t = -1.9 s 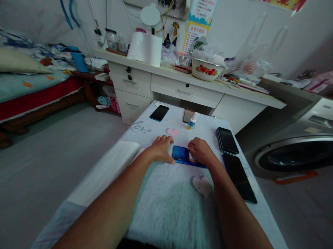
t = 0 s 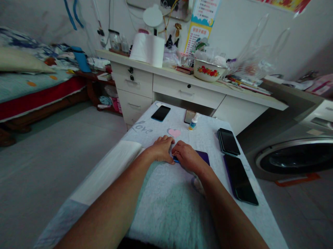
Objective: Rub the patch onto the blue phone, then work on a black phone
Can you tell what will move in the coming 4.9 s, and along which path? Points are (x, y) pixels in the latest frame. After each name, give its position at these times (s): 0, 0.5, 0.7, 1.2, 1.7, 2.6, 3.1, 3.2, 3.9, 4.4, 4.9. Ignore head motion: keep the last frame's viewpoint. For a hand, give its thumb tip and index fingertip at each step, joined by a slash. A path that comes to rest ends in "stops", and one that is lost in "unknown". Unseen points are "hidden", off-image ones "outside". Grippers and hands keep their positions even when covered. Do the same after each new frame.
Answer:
small white patch: hidden hidden hidden hidden hidden hidden hidden hidden (190, 157) (182, 154) hidden
right hand: (175, 153)/(172, 157) (175, 147)/(173, 149) (176, 150)/(173, 153) (176, 156)/(172, 159) (176, 146)/(174, 148) (179, 146)/(177, 148) (187, 148)/(186, 149) (188, 148)/(187, 150) (190, 150)/(187, 152) (183, 153)/(180, 154) (179, 155)/(176, 158)

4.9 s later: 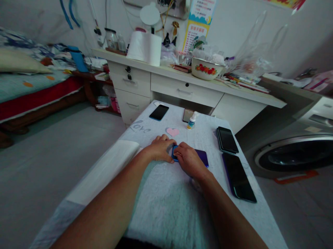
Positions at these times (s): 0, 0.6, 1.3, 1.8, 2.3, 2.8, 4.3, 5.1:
right hand: (177, 154)/(174, 157) (179, 156)/(176, 159) (178, 154)/(175, 157) (182, 149)/(179, 150) (188, 147)/(185, 148) (191, 147)/(190, 147) (177, 145)/(175, 147) (189, 147)/(188, 148)

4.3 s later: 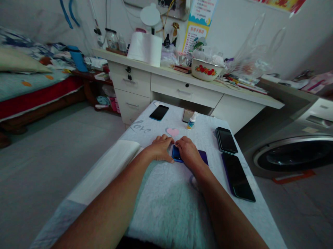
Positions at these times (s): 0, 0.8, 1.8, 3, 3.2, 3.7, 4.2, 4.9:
right hand: (178, 145)/(175, 147) (190, 147)/(188, 148) (176, 144)/(174, 146) (174, 150)/(170, 152) (174, 152)/(170, 155) (175, 156)/(171, 159) (179, 146)/(176, 147) (176, 151)/(173, 154)

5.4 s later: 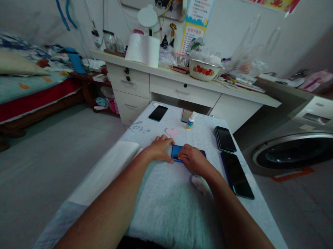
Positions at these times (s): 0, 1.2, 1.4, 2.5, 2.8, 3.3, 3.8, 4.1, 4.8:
left hand: (172, 163)/(174, 146) (166, 156)/(174, 146) (168, 160)/(174, 146) (173, 163)/(175, 146) stops
right hand: (182, 157)/(178, 160) (180, 160)/(176, 163) (185, 159)/(181, 162) (188, 160)/(185, 163) (188, 160)/(186, 163) (178, 159)/(176, 163) (187, 158)/(186, 161) (191, 160)/(189, 161) (185, 152)/(184, 153)

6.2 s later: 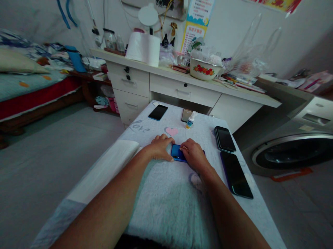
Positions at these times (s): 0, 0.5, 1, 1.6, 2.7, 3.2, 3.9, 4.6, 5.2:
right hand: (182, 148)/(180, 149) (182, 149)/(180, 150) (186, 145)/(185, 146) (176, 149)/(174, 151) (178, 151)/(176, 155) (183, 149)/(180, 150) (183, 152)/(180, 154) (176, 152)/(173, 156) (182, 152)/(180, 155)

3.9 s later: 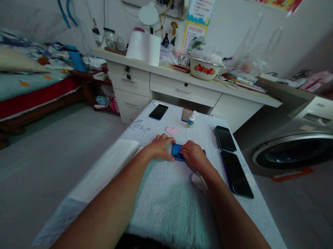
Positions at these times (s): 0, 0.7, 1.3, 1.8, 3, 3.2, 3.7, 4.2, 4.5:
small white patch: (182, 153) (181, 153) (181, 153) hidden hidden hidden (189, 154) hidden hidden
right hand: (183, 151)/(181, 153) (176, 152)/(174, 155) (182, 152)/(180, 155) (186, 146)/(185, 147) (185, 146)/(183, 146) (186, 146)/(184, 147) (189, 146)/(187, 147) (188, 151)/(185, 152) (185, 150)/(183, 151)

